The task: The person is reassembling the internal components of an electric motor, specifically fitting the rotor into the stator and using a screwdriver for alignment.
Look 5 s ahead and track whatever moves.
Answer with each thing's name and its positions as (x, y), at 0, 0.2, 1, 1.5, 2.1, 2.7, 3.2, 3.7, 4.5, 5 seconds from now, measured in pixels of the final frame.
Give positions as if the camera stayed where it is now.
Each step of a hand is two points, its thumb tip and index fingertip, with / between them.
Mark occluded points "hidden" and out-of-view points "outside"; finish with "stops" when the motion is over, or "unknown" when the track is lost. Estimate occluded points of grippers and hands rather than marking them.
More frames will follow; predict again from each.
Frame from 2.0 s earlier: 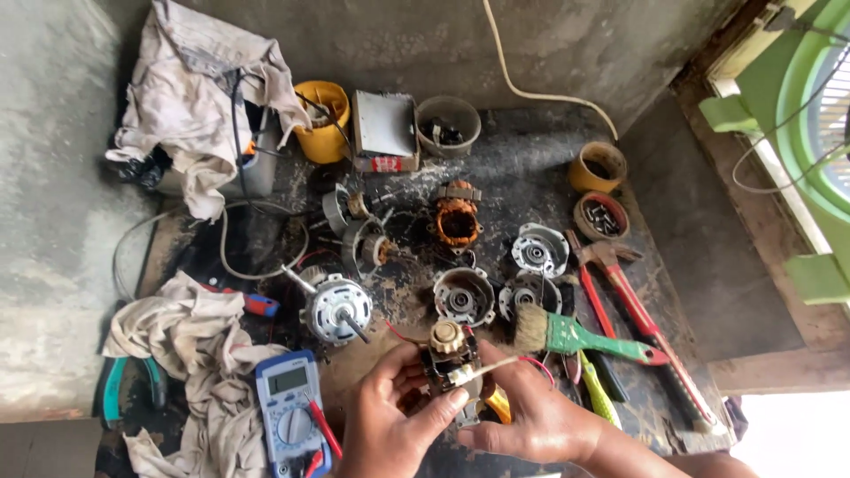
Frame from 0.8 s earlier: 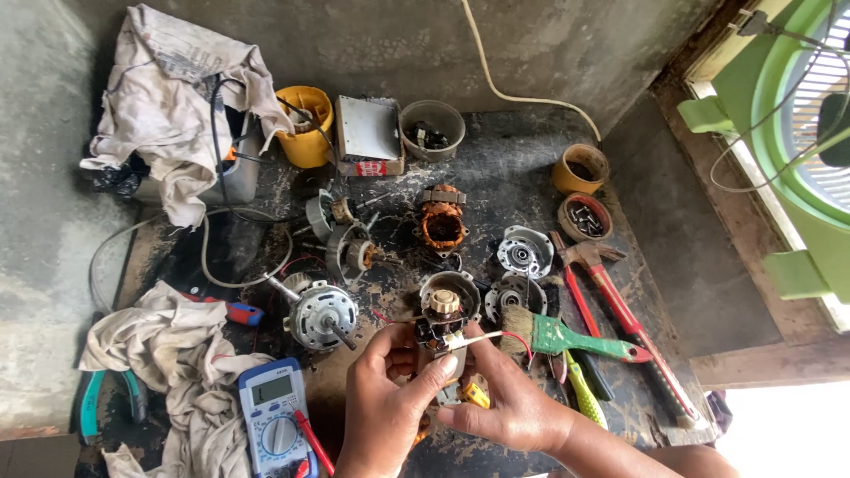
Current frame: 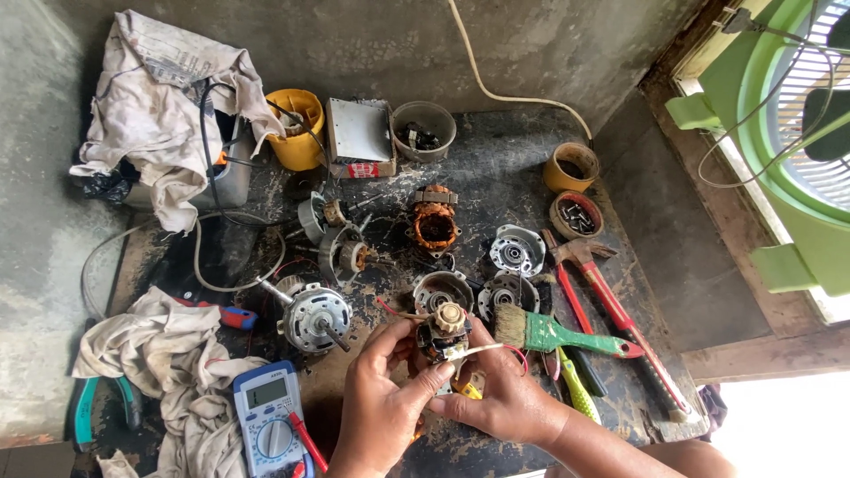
right hand: (429, 401)/(429, 313) (431, 402)/(430, 315) (434, 410)/(438, 345) (436, 411)/(443, 362) (435, 410)/(441, 356) (432, 408)/(434, 347) (429, 408)/(434, 348) (430, 407)/(435, 347) (430, 408)/(439, 354) (432, 406)/(435, 321)

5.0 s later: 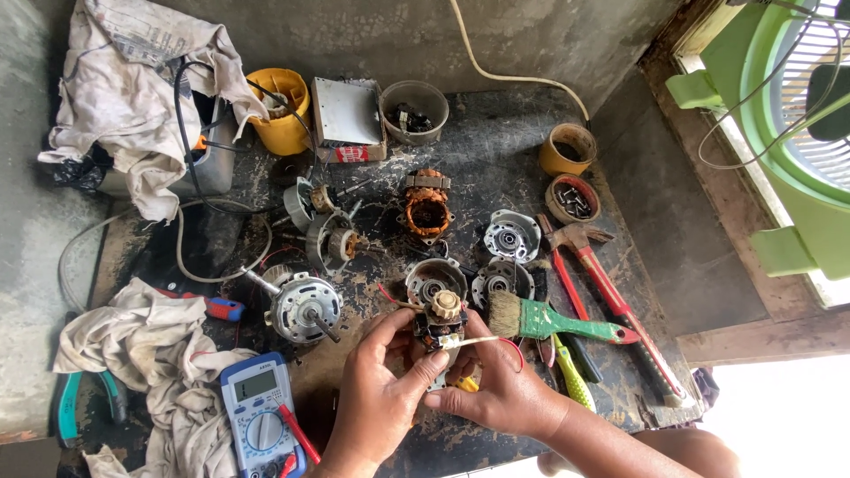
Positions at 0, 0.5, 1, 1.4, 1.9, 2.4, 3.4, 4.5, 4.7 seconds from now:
small motor with cream gear and fan: (442, 339) (442, 339) (437, 335) (438, 336) (440, 334) (438, 324) (412, 313) stops
left hand: (445, 352)/(430, 317) (447, 352)/(433, 317) (440, 343)/(442, 322) (434, 344)/(442, 323) (441, 342)/(442, 328) (441, 346)/(442, 320) (405, 330)/(403, 312) (399, 329)/(396, 278) (399, 329)/(404, 291)
right hand: (423, 399)/(427, 311) (425, 399)/(427, 314) (425, 402)/(438, 325) (425, 398)/(456, 310) (429, 402)/(442, 332) (443, 390)/(464, 294) (424, 376)/(472, 274) (422, 368)/(458, 295) (422, 369)/(459, 293)

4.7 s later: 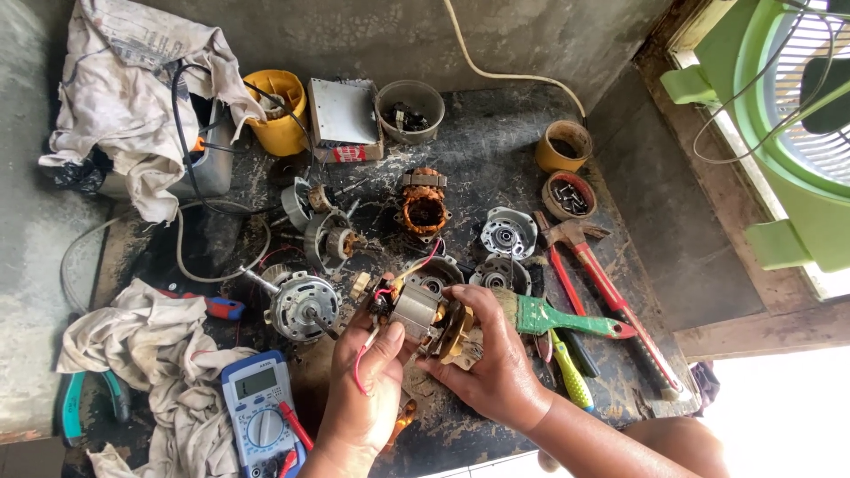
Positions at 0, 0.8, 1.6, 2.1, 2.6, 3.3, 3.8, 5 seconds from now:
small motor with cream gear and fan: (413, 311) (412, 313) (431, 306) (436, 309) (433, 304) (399, 310) (402, 313) (408, 324)
left hand: (398, 326)/(403, 288) (406, 327)/(392, 301) (419, 333)/(395, 306) (425, 337)/(413, 314) (417, 329)/(403, 294) (402, 322)/(353, 273) (406, 326)/(345, 269) (414, 330)/(348, 273)
right hand: (422, 366)/(457, 290) (428, 375)/(451, 291) (464, 342)/(449, 296) (471, 343)/(438, 314) (456, 354)/(457, 297) (422, 369)/(444, 301) (432, 361)/(437, 328) (417, 384)/(447, 331)

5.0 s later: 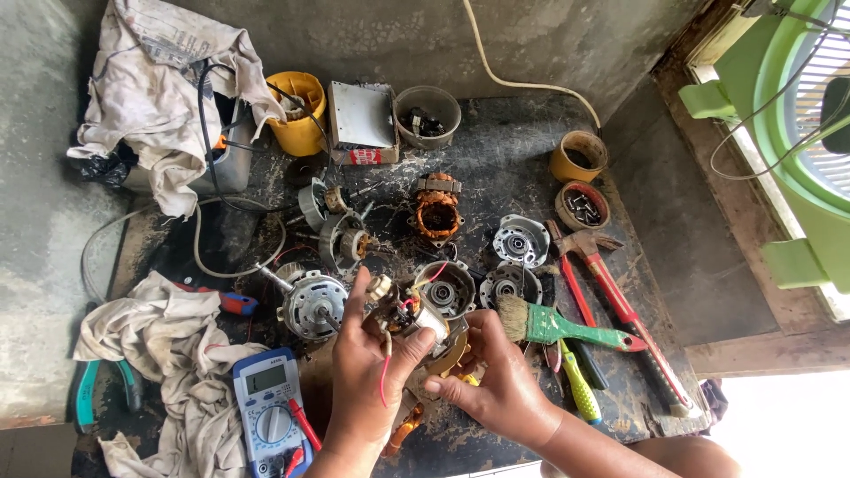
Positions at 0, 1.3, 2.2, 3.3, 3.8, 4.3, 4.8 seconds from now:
small motor with cream gear and fan: (420, 325) (428, 332) (417, 319) (406, 313) (408, 311) (413, 317) (407, 334)
left hand: (427, 331)/(363, 271) (414, 329)/(381, 270) (405, 318)/(351, 276) (395, 310)/(355, 269) (397, 312)/(332, 282) (403, 313)/(334, 279) (427, 349)/(330, 286)
right hand: (426, 385)/(458, 334) (464, 370)/(433, 416) (434, 377)/(453, 330) (465, 348)/(450, 327) (451, 367)/(452, 357) (430, 379)/(460, 301) (414, 406)/(425, 323)

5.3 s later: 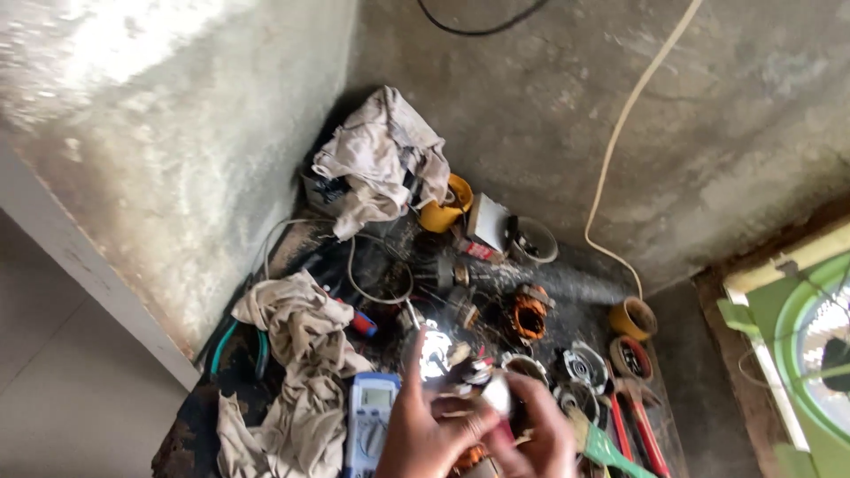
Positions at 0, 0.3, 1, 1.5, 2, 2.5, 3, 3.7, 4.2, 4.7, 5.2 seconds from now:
small motor with cream gear and fan: (489, 389) (521, 219) (467, 170) (459, 169) (452, 174) (463, 171) stops
yellow-handled screwdriver: (516, 468) (516, 468) (516, 468) (516, 468) (516, 468) (516, 468) (516, 468) (533, 443) (535, 446) (544, 443) (549, 440)
copper-wound stator: (471, 461) (471, 461) (471, 461) (471, 461) (471, 461) (471, 461) (471, 461) (469, 472) (464, 472) (465, 462) (485, 426)
left hand: (497, 411)/(418, 327) (446, 368)/(406, 315) (467, 352)/(428, 308) (468, 357)/(432, 309) (471, 359)/(435, 309) (473, 356)/(439, 309) (469, 357)/(453, 322) outside/(471, 434) outside/(456, 424) outside/(457, 449) (479, 422)/(472, 410)
right hand: (480, 417)/(490, 376) (521, 230)/(528, 200) (488, 179)/(468, 166) (480, 175)/(450, 158) (467, 181)/(443, 166) (469, 186)/(439, 148) (553, 456)/(543, 426) (530, 467)/outside (533, 465)/outside (552, 460)/(551, 470) (553, 457)/(557, 456)

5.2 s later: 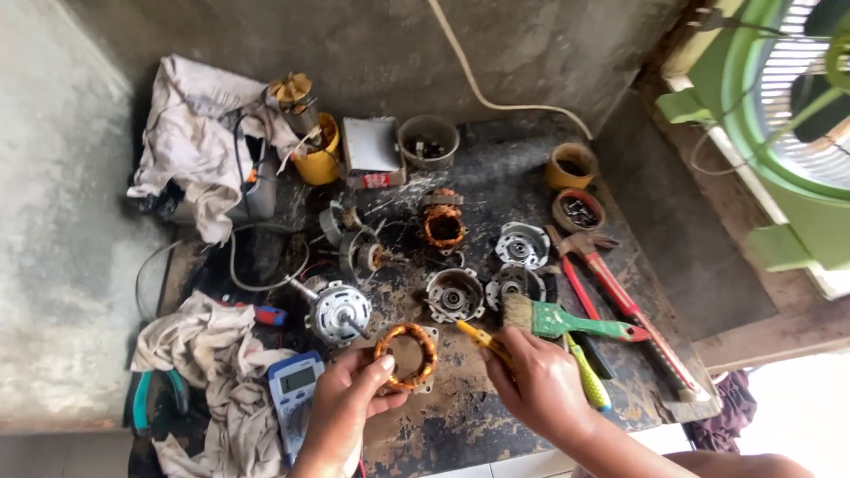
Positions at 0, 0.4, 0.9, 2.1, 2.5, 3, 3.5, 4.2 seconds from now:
yellow-handled screwdriver: (483, 339) (491, 342) (492, 344) (478, 365) (487, 357) (478, 370) (485, 354) (527, 378)
copper-wound stator: (405, 357) (403, 367) (402, 381) (428, 367) (430, 367) stops
round silver motor with shaft: (339, 313) (339, 313) (339, 313) (339, 313) (339, 313) (339, 313) (339, 313) (332, 285)
left hand: (387, 360)/(394, 345) (391, 379)/(387, 363) (397, 392)/(384, 381) (447, 383)/(408, 357) (434, 399)/(412, 358) (437, 397)/(411, 367) (371, 344)/(341, 318) (330, 281)/(330, 265)
right hand: (489, 353)/(496, 350) (501, 358)/(510, 364) (501, 361)/(515, 365) (484, 388)/(495, 369) (501, 372)/(491, 363) (492, 383)/(479, 365) (487, 377)/(475, 341) (430, 408)/(439, 330)

